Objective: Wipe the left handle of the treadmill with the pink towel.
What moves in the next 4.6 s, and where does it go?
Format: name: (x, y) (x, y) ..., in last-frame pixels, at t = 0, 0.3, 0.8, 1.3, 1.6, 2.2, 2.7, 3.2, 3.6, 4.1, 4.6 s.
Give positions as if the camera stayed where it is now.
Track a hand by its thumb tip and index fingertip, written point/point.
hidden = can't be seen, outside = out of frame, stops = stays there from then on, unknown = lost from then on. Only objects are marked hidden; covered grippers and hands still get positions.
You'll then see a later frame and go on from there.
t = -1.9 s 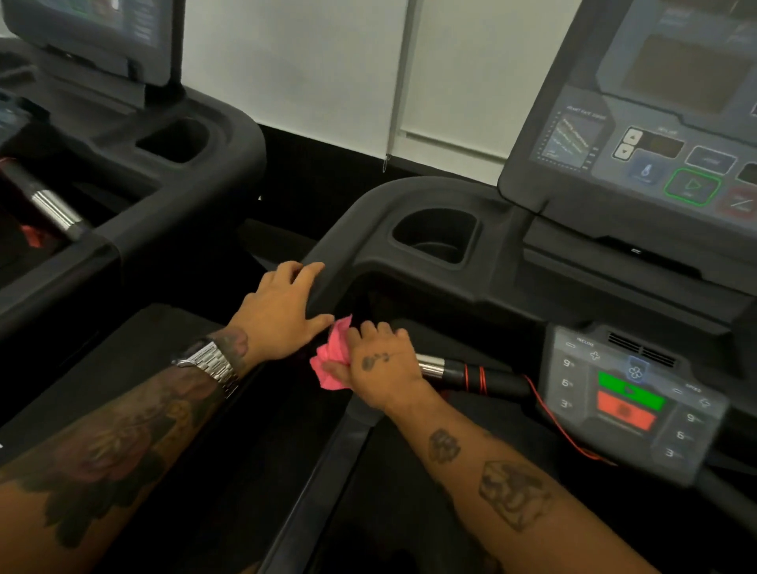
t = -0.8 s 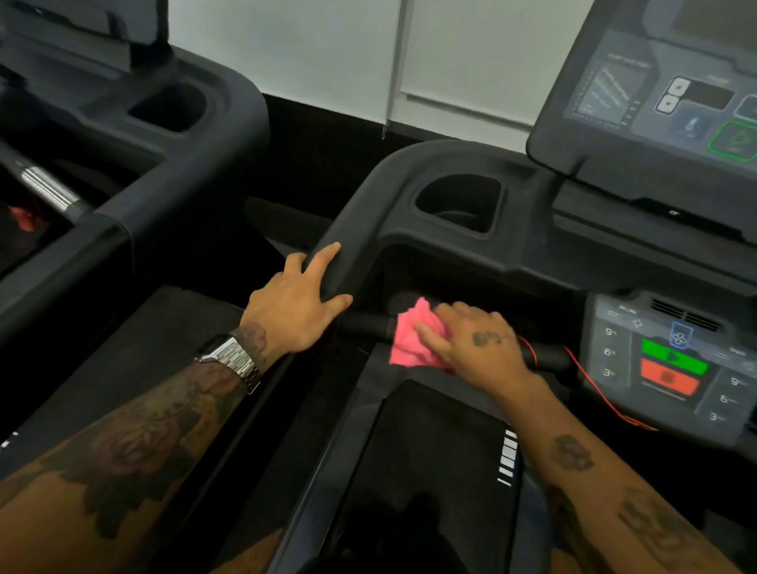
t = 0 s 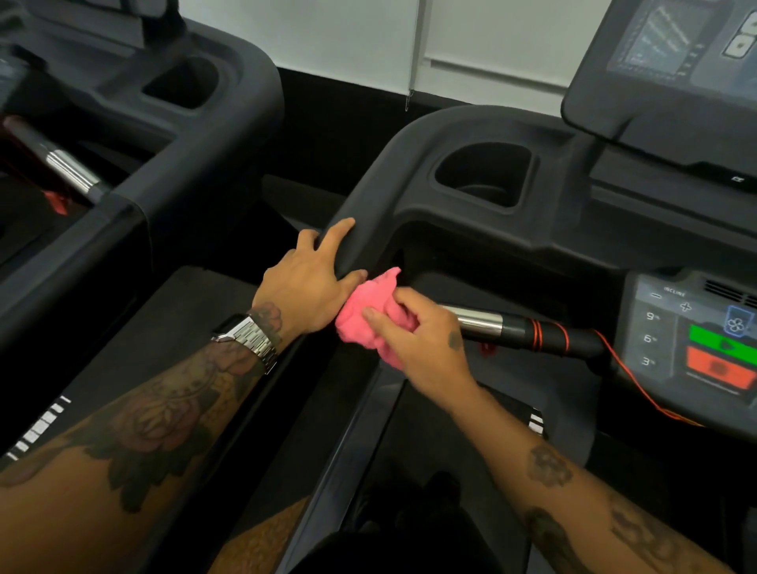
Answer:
pink towel: (371, 314) (359, 367) (351, 370) (394, 277) (476, 296) (422, 291) (664, 302) (734, 307) outside outside outside
left hand: (366, 267)/(347, 214) (368, 267)/(348, 215) (367, 268)/(349, 214) (369, 268)/(350, 217) (367, 269)/(347, 217) (369, 272)/(349, 219) (559, 329)/(569, 299) (604, 339)/(566, 342) (596, 329)/(567, 322) outside outside
right hand: (364, 313)/(380, 322) (354, 342)/(352, 346) (353, 351)/(351, 359) (393, 306)/(399, 286) (488, 314)/(486, 309) (439, 290)/(420, 278) (645, 353)/(655, 298) (707, 354)/(718, 302) outside outside outside

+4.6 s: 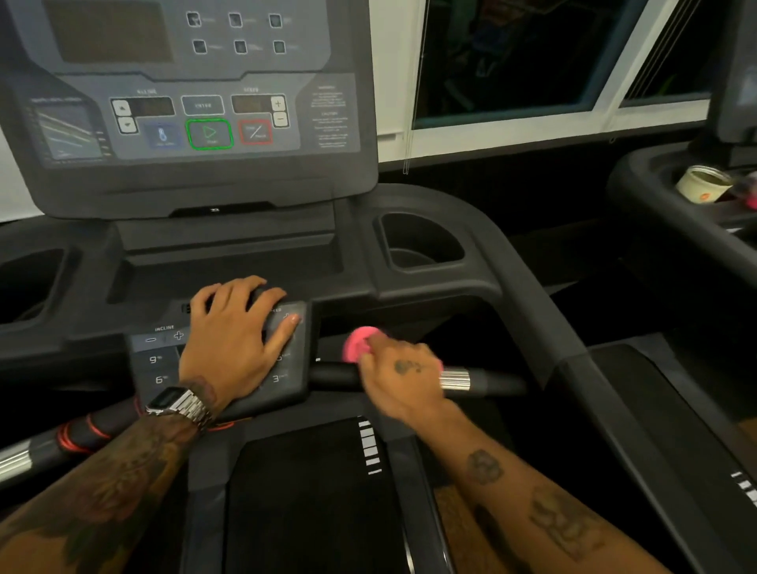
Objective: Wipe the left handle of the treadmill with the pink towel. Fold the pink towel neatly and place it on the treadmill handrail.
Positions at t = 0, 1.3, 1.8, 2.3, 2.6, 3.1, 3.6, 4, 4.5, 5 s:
pink towel: (363, 346) (363, 244) (336, 242) (409, 271) (506, 300) (571, 396) (509, 302) (564, 340) (563, 367) (541, 353)
left hand: (292, 319)/(279, 299) (290, 314)/(279, 299) (289, 316)/(279, 301) (296, 310)/(288, 289) (433, 358)/(431, 333) (464, 394)/(467, 357) (462, 392)/(465, 357) (461, 390)/(466, 358) (459, 390)/(464, 357) (462, 339)/(464, 311)
right hand: (368, 349)/(370, 351) (377, 270)/(371, 247) (332, 253)/(350, 228) (416, 266)/(409, 260) (523, 334)/(510, 309) (588, 448)/(574, 408) (516, 323)/(508, 297) (563, 357)/(588, 334) (565, 407)/(574, 366) (549, 339)/(538, 329)

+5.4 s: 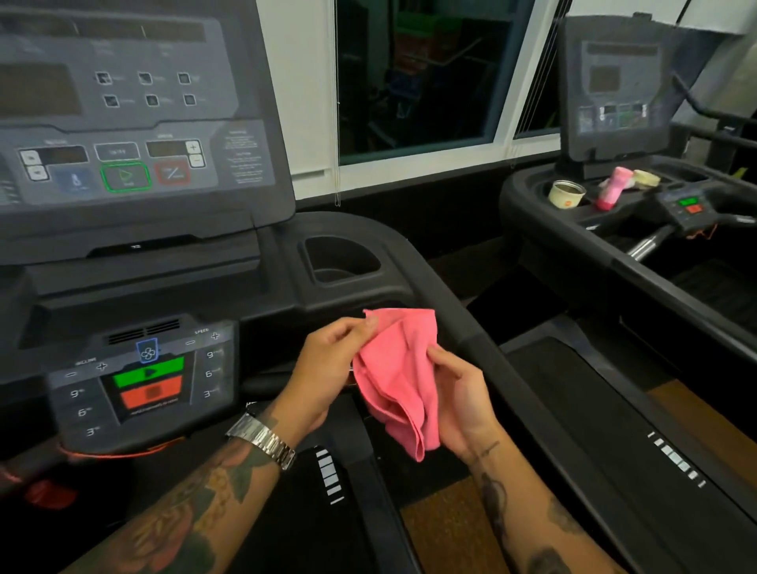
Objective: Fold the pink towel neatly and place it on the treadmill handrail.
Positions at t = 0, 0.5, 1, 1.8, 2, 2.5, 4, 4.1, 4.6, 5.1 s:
pink towel: (399, 374) (383, 416) (343, 368) (371, 390) (370, 376) (361, 396) (380, 310) (380, 307) (350, 311) (391, 347)
left hand: (377, 319)/(385, 331) (380, 330)/(389, 336) (306, 270)/(322, 269) (287, 313)/(291, 306) (336, 319)/(344, 308) (372, 333)/(381, 317) (303, 252)/(316, 242) (308, 239)/(330, 230) (304, 230)/(351, 231) (326, 321)/(356, 341)
right hand: (422, 346)/(399, 336) (399, 364)/(393, 358) (407, 396)/(401, 386) (454, 361)/(442, 341) (409, 348)/(396, 324) (371, 338)/(388, 347) (441, 238)/(434, 199) (444, 228)/(431, 190) (414, 310)/(368, 315) (403, 314)/(389, 306)

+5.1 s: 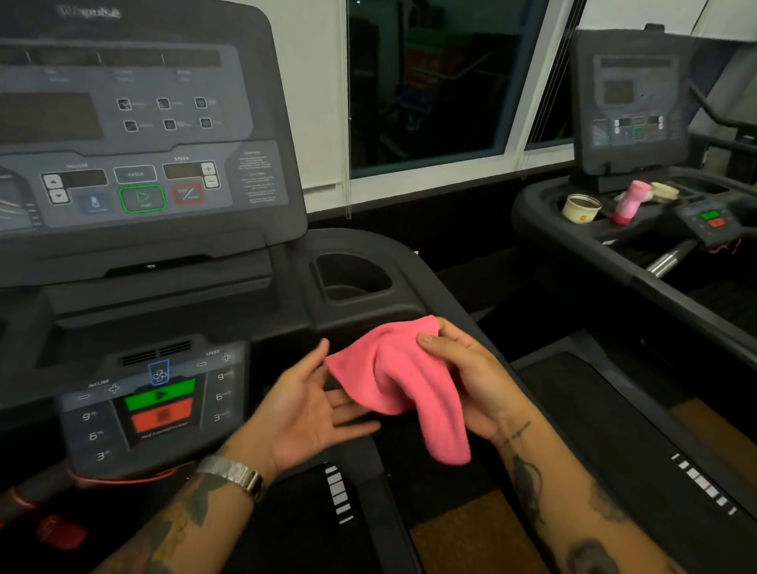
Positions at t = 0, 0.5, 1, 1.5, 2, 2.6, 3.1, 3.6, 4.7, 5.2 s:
pink towel: (405, 374) (389, 370) (380, 322) (382, 305) (387, 319) (371, 359) (392, 338) (417, 347) outside outside
left hand: (337, 345)/(368, 364) (355, 363)/(344, 325) (348, 299)/(345, 286) (340, 284)/(337, 267) (340, 284)/(341, 281) (344, 311)/(368, 321) (352, 343)/(360, 305) (356, 327)/(359, 316) (687, 536)/(718, 559) outside
right hand: (417, 340)/(402, 331) (429, 342)/(422, 338) (437, 300)/(444, 276) (447, 268)/(462, 236) (459, 276)/(458, 267) (416, 359)/(401, 350) (443, 347)/(435, 311) (490, 330)/(496, 331) outside outside

